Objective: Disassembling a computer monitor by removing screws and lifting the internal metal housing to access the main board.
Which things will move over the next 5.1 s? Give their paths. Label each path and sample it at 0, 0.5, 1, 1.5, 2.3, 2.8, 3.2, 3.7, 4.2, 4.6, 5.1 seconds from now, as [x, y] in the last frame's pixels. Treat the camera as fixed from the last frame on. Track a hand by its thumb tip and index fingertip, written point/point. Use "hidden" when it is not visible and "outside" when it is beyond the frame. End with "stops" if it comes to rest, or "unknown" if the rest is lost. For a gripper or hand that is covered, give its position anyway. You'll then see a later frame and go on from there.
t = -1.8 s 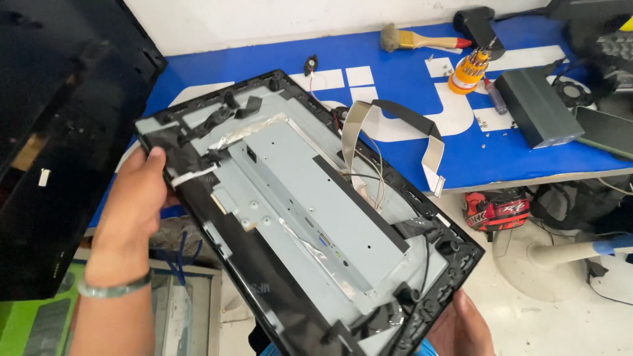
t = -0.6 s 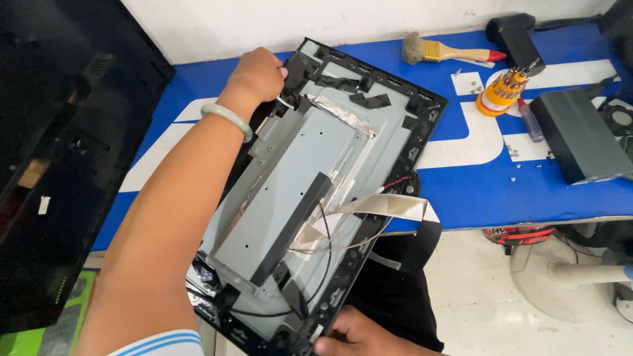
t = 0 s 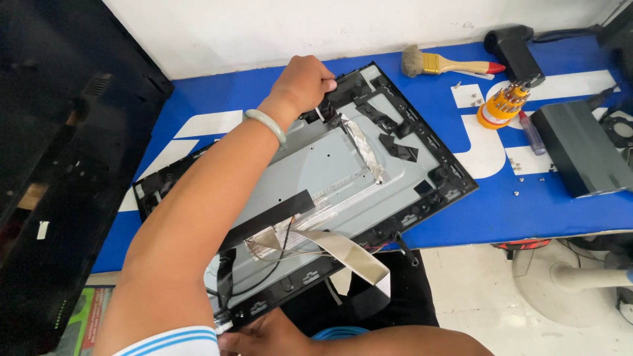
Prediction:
open monitor panel with black frame: [303, 196] [304, 185] [340, 182] [338, 177] stops
grey metal board housing: [292, 183] [300, 182] [329, 176] [302, 175] [293, 171] [291, 169] [301, 173] [306, 167] [303, 170] [300, 172] [300, 174]
flat white ribbon cable: [363, 263] [334, 275] [353, 271] [344, 277] stops
left hand: [331, 82]/[321, 97] [363, 89]/[359, 99] [378, 96]/[389, 85] [269, 210]/[287, 166] [249, 203]/[286, 152] [251, 196]/[290, 149] [284, 210]/[311, 156] [293, 209]/[307, 172] [281, 187]/[295, 179] [263, 197]/[267, 179] [252, 244]/[260, 233]
right hand: [221, 334]/[228, 346] [192, 313]/[187, 299] [213, 297]/[215, 318] [329, 214]/[305, 189] [308, 201]/[315, 189] [320, 197]/[291, 191] [328, 195]/[316, 200] [318, 187]/[323, 190] [319, 191]/[324, 191] [316, 193]/[317, 190] [321, 188]/[320, 184]

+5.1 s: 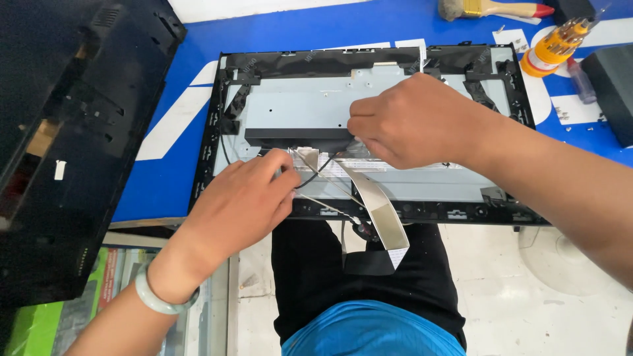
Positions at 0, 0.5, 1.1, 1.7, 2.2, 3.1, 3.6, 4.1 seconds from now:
grey metal board housing: [341, 117] [342, 116] [341, 114] [343, 116] [344, 113] [363, 110] [367, 108] [367, 107]
left hand: [287, 194]/[294, 183] [200, 206]/[219, 174] [249, 207]/[255, 198] [275, 195]/[273, 196] [321, 152]/[316, 141] [340, 141]/[327, 142] stops
right hand: [366, 132]/[361, 131] [367, 132]/[375, 135] [370, 129]/[375, 136] [371, 127]/[377, 136] [368, 129]/[384, 137] [408, 170]/[373, 160] [399, 174]/[363, 150] [393, 169]/[361, 155]

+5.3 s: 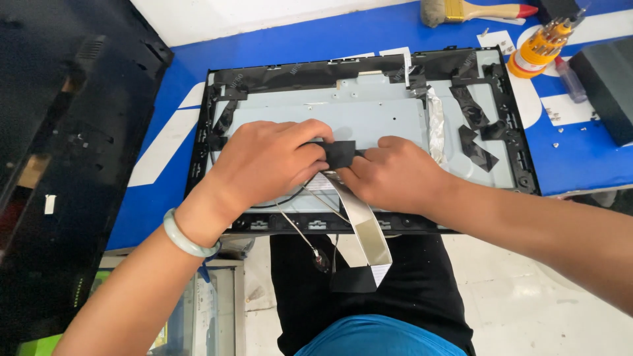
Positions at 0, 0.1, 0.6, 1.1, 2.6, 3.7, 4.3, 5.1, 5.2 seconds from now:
grey metal board housing: [338, 127] [335, 133] [332, 133] [322, 133] [320, 122] stops
left hand: [321, 159]/[309, 158] [291, 144]/[303, 141] [259, 168]/[274, 127] [292, 167]/[300, 116] [303, 161]/[308, 126] [300, 159]/[314, 114] [285, 178]/[289, 155] [290, 159]/[288, 167] [291, 159]/[290, 171]
right hand: [353, 163]/[363, 177] [353, 171]/[356, 175] [358, 168]/[374, 159] [334, 164]/[326, 110] [321, 178]/[330, 183] [323, 173]/[295, 160] [305, 151]/[312, 161] [319, 161]/[304, 158] [320, 159]/[306, 155]

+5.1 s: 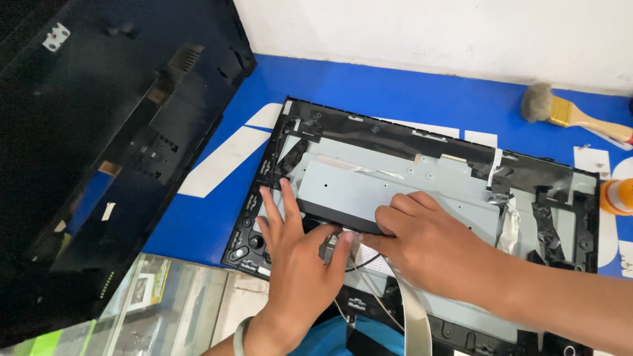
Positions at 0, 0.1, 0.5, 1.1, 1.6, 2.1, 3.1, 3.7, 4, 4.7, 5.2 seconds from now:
grey metal board housing: [396, 194] [396, 194] [396, 194] [396, 194] [396, 194] [396, 194] [396, 194] [396, 194] [388, 213] [389, 207] [391, 204]
flat white ribbon cable: [416, 326] [416, 326] [416, 326] [416, 326] [394, 286] [364, 299] [364, 299] [364, 299] [364, 299] [353, 269] [368, 251]
left hand: [349, 235]/[342, 234] [350, 234]/[342, 237] [352, 235]/[343, 240] [351, 242]/[344, 241] [340, 278]/[326, 279] [341, 257]/[338, 262] [268, 254]/[268, 226] [328, 224]/[331, 233] [342, 220]/[326, 229] [339, 212]/[324, 231] [337, 227]/[326, 229]
right hand: [376, 242]/[361, 233] [378, 242]/[365, 233] [382, 231]/[377, 236] [376, 242]/[373, 233] [371, 317]/[370, 295] [371, 269]/[372, 264] [353, 314]/[347, 303] [384, 244]/[374, 243] [363, 247]/[360, 239] [353, 242]/[350, 232] [351, 233]/[372, 246]

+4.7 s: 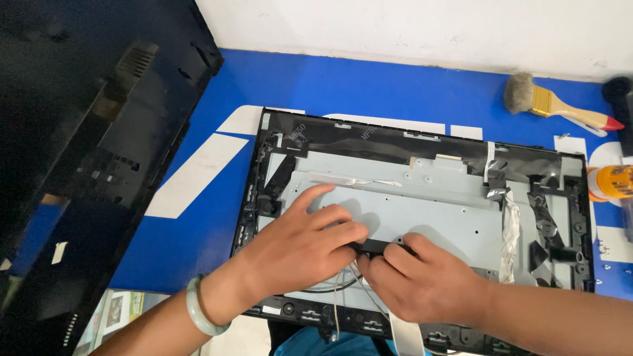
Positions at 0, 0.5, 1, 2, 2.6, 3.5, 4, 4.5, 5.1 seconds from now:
flat white ribbon cable: [408, 338] [423, 315] [430, 308] [439, 313] [435, 296] [435, 292] [422, 298] outside outside
left hand: [350, 236]/[336, 258] [349, 251]/[338, 255] [361, 262]/[358, 273] [356, 264]/[360, 264] [357, 262]/[361, 265] [355, 276]/[356, 267] [348, 288]/[359, 276] [352, 276]/[358, 266] [377, 302]/[383, 280]
right hand: [369, 265]/[362, 254] [367, 258]/[389, 267] [384, 268]/[385, 264] [379, 261]/[393, 274] [378, 271]/[386, 275] [383, 282]/[373, 271] [413, 324]/[411, 277] [431, 298]/[438, 319] [456, 297]/[489, 318]

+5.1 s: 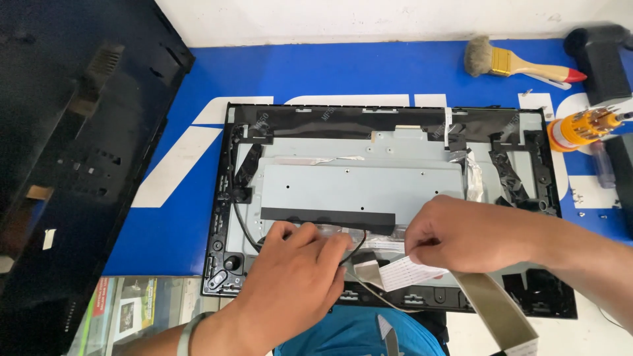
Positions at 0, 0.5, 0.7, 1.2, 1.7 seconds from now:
flat white ribbon cable: [490, 302] [562, 299] [554, 294] [526, 307] [482, 278]
left hand: [341, 267]/[345, 246] [341, 218]/[359, 209] [361, 242]/[373, 209] [369, 240]/[378, 211] [408, 170]/[426, 162]
right hand: [416, 254]/[445, 268] [458, 236]/[446, 251] [451, 237]/[439, 250] [445, 251]/[420, 251] [471, 304]/[466, 206]

